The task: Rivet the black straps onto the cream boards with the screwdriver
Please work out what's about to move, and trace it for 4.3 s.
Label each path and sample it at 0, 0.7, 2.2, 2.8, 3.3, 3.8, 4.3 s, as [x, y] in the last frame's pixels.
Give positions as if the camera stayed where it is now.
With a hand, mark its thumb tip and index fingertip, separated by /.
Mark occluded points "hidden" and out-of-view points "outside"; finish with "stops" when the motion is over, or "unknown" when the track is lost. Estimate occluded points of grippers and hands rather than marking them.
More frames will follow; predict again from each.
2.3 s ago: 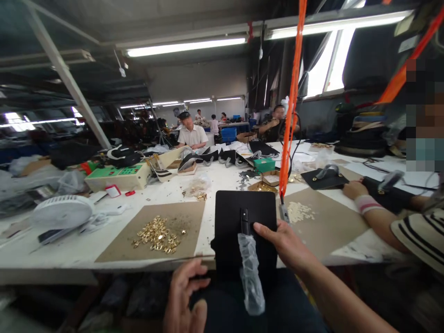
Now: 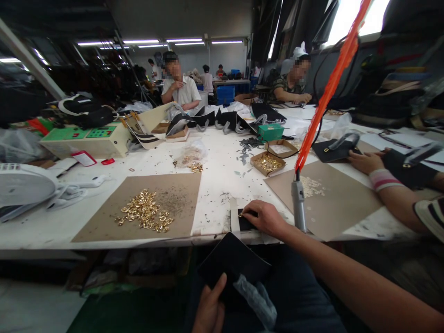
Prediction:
cream and black board with straps and wrapped handle: [234, 273] [231, 271] [229, 271] [230, 270] [230, 268] [235, 265] [261, 303]
left hand: [225, 274]/[221, 261] [222, 273]/[221, 262] [220, 273]/[220, 261] [221, 272]/[220, 261] [216, 266]/[210, 252] [227, 293]/[223, 259] [245, 253]/[236, 239]
right hand: [246, 215]/[243, 216] [243, 216]/[243, 216] [243, 218]/[241, 220] [243, 218]/[240, 218] [248, 217]/[244, 207] [235, 301]/[225, 249] [266, 265]/[257, 264]

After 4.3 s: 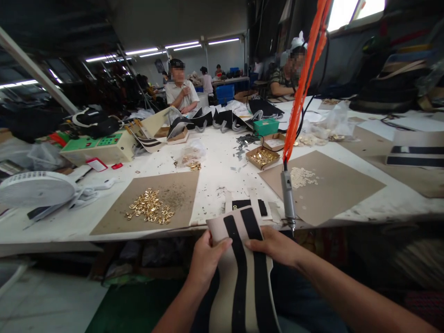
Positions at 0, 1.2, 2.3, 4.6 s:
cream and black board with straps and wrapped handle: [243, 276] [238, 239] [240, 230] [241, 247]
left hand: [231, 236]/[226, 226] [230, 205]/[229, 207] [233, 205]/[233, 201] [234, 214]/[233, 206]
right hand: [245, 243]/[241, 245] [238, 203]/[241, 206] [239, 200]/[241, 194] unknown

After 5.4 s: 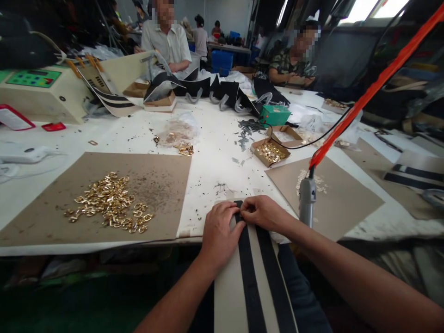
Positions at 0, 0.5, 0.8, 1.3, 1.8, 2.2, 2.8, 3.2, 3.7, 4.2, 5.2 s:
cream and black board with straps and wrapped handle: [251, 273] [252, 276] [255, 274] [252, 274] [250, 270] [252, 268] [251, 274] [251, 276] [250, 273] [255, 277] [259, 262]
gray electric screwdriver: [307, 203] [307, 203] [307, 203] [307, 203] [306, 205] [304, 179] [267, 177] [265, 182] [249, 188] [229, 181] [297, 203]
left hand: [241, 222]/[241, 211] [241, 223]/[241, 212] [242, 222]/[242, 212] [243, 221]/[245, 211] [243, 219]/[243, 209] [242, 220]/[244, 211] [243, 221]/[244, 213] [245, 219]/[245, 211] [243, 218]/[240, 207] [243, 220]/[242, 208] [230, 284]/[251, 268]
right hand: [245, 214]/[243, 217] [245, 215]/[245, 218] [247, 215]/[246, 219] [254, 214]/[249, 210] [303, 206]/[306, 204] [297, 181]/[288, 177] [238, 186]/[246, 195] [234, 194]/[243, 199] [227, 201]/[235, 200] [217, 200]/[234, 199] [306, 213]/[306, 209]

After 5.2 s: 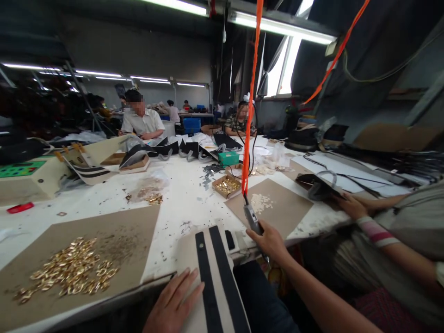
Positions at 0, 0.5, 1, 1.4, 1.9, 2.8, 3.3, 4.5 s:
cream and black board with straps and wrapped handle: [212, 282] [158, 239] [175, 293] outside [193, 328] [203, 321] [207, 319] [199, 311]
gray electric screwdriver: [254, 225] [258, 234] [257, 230] stops
small gold metal fitting: hidden hidden hidden hidden [139, 260] [202, 245] hidden [202, 249]
left hand: [187, 313]/[203, 288] [151, 252]/[154, 244] unknown
right hand: [249, 229]/[253, 227] [256, 232]/[251, 234] [168, 255]/[175, 260] [116, 284]/[114, 276] [142, 260]/[143, 260] [203, 248]/[207, 249] [203, 252]/[200, 251] [205, 248]/[203, 245]

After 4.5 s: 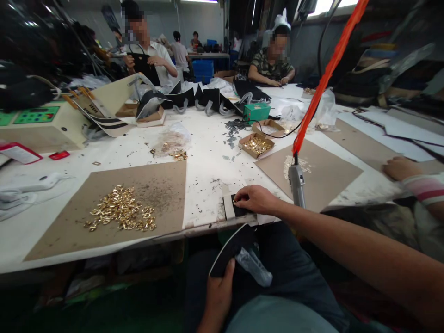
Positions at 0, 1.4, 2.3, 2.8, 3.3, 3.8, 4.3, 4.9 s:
cream and black board with straps and wrapped handle: [235, 252] [299, 267] [266, 249] [253, 247] [251, 244] [245, 222] [247, 228] [247, 218]
small gold metal fitting: [234, 203] [264, 211] hidden hidden hidden hidden hidden hidden
small round washer: hidden hidden [273, 268] [257, 262] [256, 262] [247, 256] [240, 249] hidden
left hand: [233, 261]/[232, 255] [262, 274]/[239, 249] [239, 213]/[237, 212] [231, 203]/[232, 203] [231, 202]/[229, 198] [233, 210]/[234, 199] [239, 203]/[235, 196] [237, 202]/[232, 196]
right hand: [239, 203]/[237, 201] [324, 257]/[307, 262] [246, 205]/[249, 208] [240, 199]/[243, 198] [240, 199]/[244, 198] [239, 198]/[238, 197] [292, 206]/[284, 196] [305, 171]/[300, 169]

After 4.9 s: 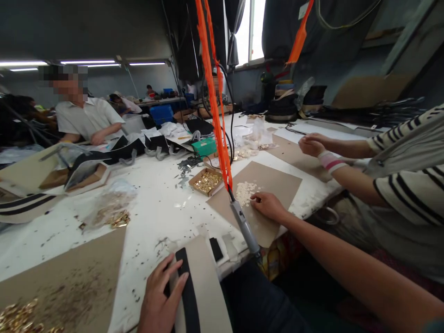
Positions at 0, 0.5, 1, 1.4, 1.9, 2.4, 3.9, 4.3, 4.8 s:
cream and black board with straps and wrapped handle: [200, 291] [194, 291] outside outside outside outside outside outside outside
gray electric screwdriver: [245, 228] [245, 228] [245, 228] [245, 228] [245, 228] [245, 228] [164, 240] [161, 248] [157, 246]
small round washer: hidden hidden [241, 217] [182, 271] [181, 275] [181, 279] [181, 279] hidden hidden
left hand: [182, 275]/[181, 264] [183, 299]/[182, 277] [186, 285]/[182, 273] [187, 283]/[181, 271] unknown

